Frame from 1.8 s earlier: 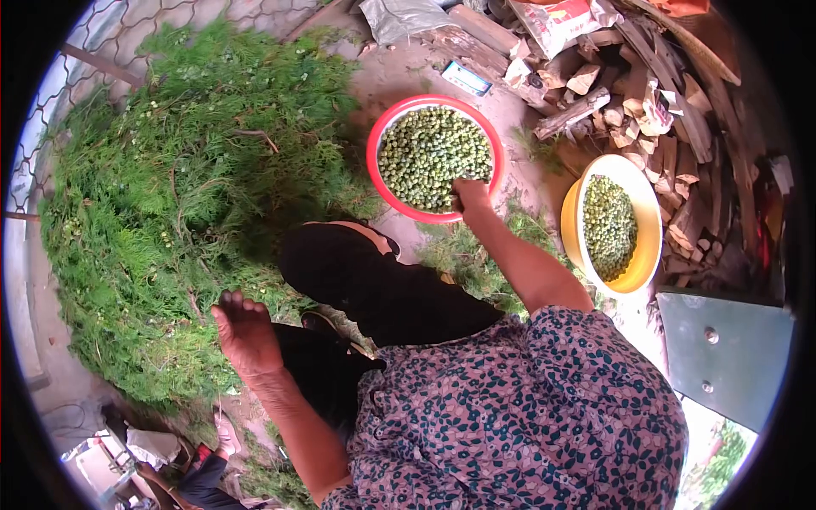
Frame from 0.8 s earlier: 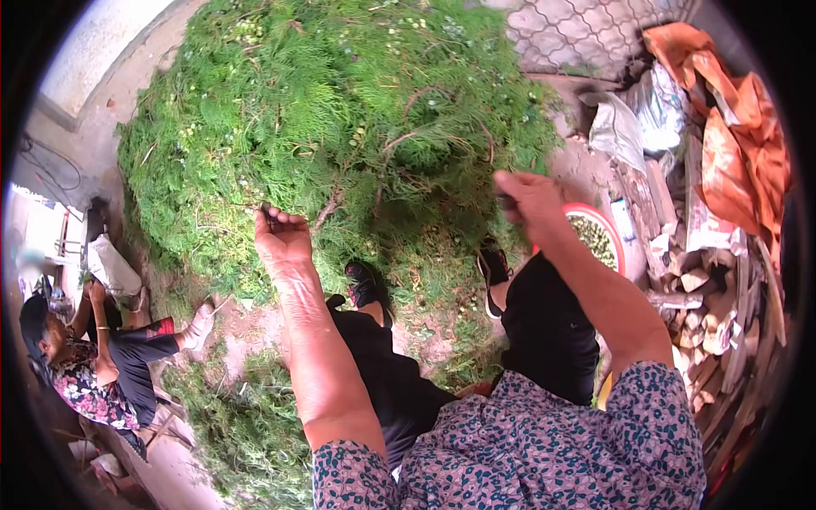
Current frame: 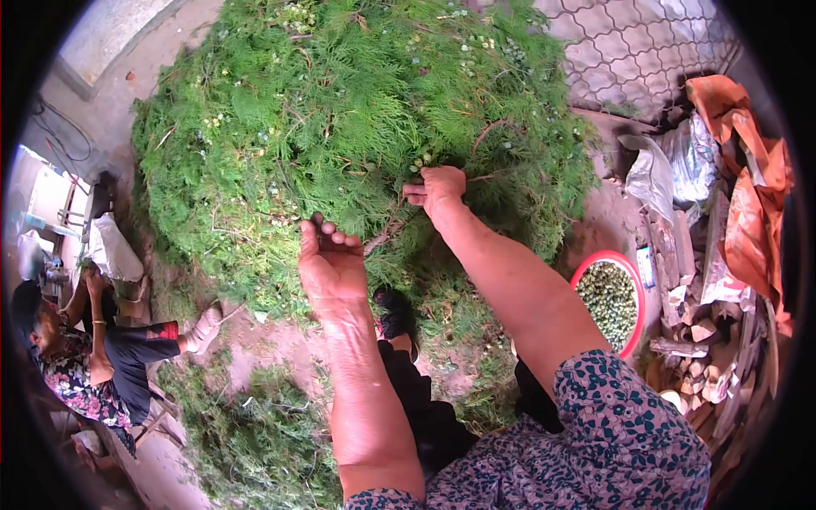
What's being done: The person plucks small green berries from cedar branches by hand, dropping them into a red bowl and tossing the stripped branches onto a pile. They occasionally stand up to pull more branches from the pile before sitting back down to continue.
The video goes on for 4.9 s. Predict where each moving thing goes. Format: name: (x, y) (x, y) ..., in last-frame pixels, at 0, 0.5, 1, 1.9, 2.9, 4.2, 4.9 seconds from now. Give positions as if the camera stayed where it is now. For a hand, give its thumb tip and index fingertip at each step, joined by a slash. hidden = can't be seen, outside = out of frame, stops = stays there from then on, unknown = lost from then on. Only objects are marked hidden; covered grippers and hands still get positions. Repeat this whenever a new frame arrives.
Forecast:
small cedar sprig with berry cluster: (421, 162) (446, 179) (476, 193) (503, 207) (511, 212) (501, 192) (502, 175)
left hand: (300, 223)/(314, 218) (400, 196)/(400, 186) (455, 195)/(449, 182) (491, 209)/(487, 191) (498, 203)/(493, 194) (475, 189)/(476, 191) (500, 201)/(492, 198)
right hand: (426, 167)/(427, 170) (466, 190)/(457, 196) (486, 213)/(480, 213) (507, 206)/(496, 196) (507, 211)/(505, 196) (509, 209)/(499, 185) (507, 201)/(500, 177)

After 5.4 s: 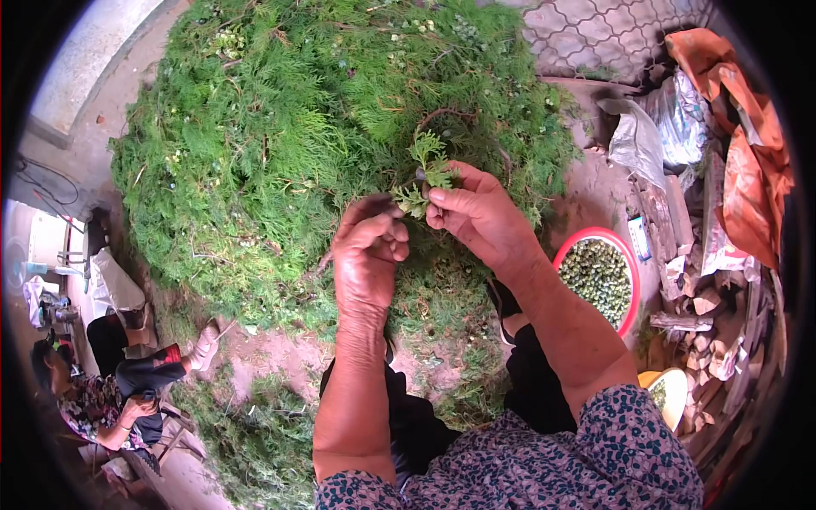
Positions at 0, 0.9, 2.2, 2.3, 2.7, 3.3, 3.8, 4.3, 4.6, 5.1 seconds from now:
small cedar sprig with berry cluster: (423, 175) (425, 178) (447, 170) hidden hidden hidden hidden hidden hidden hidden
feathery cedar branch: hidden hidden hidden hidden hidden (289, 205) (270, 151) (306, 165) (341, 177) (357, 176)
handful of green berries: hidden hidden (387, 259) (388, 256) (260, 263) (232, 285) (232, 281) (326, 238) hidden hidden
left hand: (381, 213)/(381, 198) (406, 211)/(407, 202) (379, 225)/(385, 212) (373, 228)/(385, 215) (238, 249)/(244, 243) (207, 275)/(211, 267) (206, 264)/(215, 255) (350, 221)/(337, 202) (376, 223)/(365, 208) (395, 228)/(386, 213)
right hand: (436, 190)/(428, 171) (425, 202)/(421, 188) (435, 187)/(433, 186) (379, 241)/(379, 242) (353, 241)/(344, 241) (311, 193)/(314, 190) (311, 145)/(323, 138) (360, 226)/(368, 221) (389, 230)/(394, 229) (410, 225)/(412, 225)

